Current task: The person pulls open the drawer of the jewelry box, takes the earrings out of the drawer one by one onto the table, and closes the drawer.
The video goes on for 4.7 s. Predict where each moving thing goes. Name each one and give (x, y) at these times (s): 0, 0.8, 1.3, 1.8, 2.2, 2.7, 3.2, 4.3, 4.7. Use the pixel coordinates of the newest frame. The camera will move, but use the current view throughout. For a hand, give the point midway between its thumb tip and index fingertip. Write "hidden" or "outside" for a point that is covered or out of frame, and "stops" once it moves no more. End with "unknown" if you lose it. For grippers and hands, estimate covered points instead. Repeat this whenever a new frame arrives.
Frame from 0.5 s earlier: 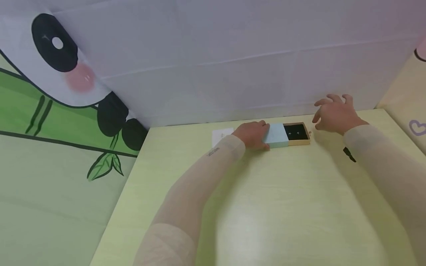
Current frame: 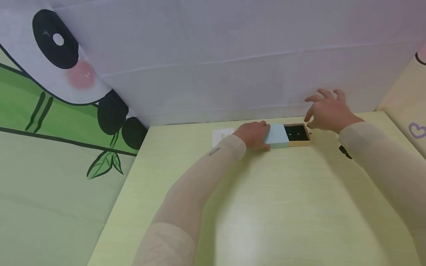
right hand: (302, 125) (296, 141) (294, 143) (293, 141) (293, 139) (292, 139) (293, 142) stops

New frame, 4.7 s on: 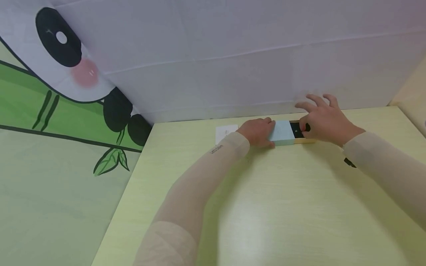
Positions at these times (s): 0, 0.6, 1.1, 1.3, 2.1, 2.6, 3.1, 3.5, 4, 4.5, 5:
small stud earring: hidden hidden hidden hidden (295, 158) (296, 156) (297, 154) (298, 149) (296, 155) stops
left hand: (268, 134) (268, 135) (268, 135) (268, 135) (268, 135) (268, 133) (268, 132) (268, 129) (269, 125) (269, 129) (269, 133)
right hand: (297, 134) (294, 145) (291, 156) (291, 157) (291, 159) (291, 158) (292, 156) (292, 152) (295, 139) (295, 133) (297, 134)

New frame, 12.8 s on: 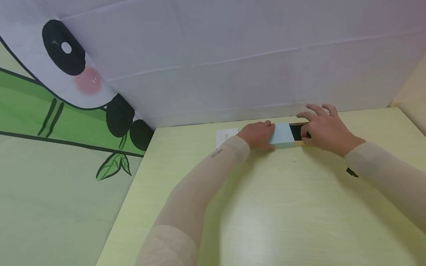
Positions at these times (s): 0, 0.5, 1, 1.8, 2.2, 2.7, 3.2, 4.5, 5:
small stud earring: (302, 137) (304, 142) (305, 140) (302, 150) (300, 158) (301, 161) stops
right hand: (298, 140) (299, 143) (301, 142) (297, 151) (294, 159) (294, 161) (295, 161) stops

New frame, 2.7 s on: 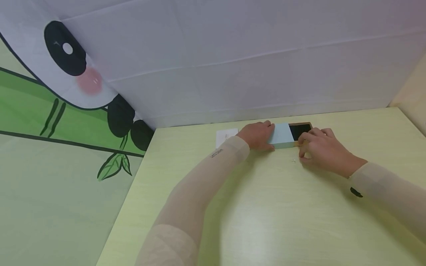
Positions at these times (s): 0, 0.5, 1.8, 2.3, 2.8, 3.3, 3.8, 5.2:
left hand: (267, 138) (267, 138) (267, 138) (267, 136) (268, 135) (268, 135) (268, 135) (268, 128)
right hand: (294, 159) (296, 160) (298, 161) (298, 158) (298, 156) (299, 156) (300, 149) (311, 122)

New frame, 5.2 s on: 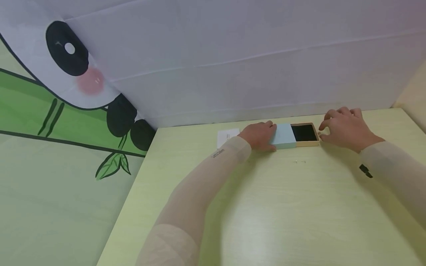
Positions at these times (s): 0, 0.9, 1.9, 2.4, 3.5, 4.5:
tan jewelry box drawer with black lining: (305, 134) (305, 134) (305, 134) (303, 145) (302, 150) (301, 146)
left hand: (269, 138) (268, 146) stops
right hand: (315, 136) (315, 147) (315, 148) (315, 146) (314, 152) (311, 148)

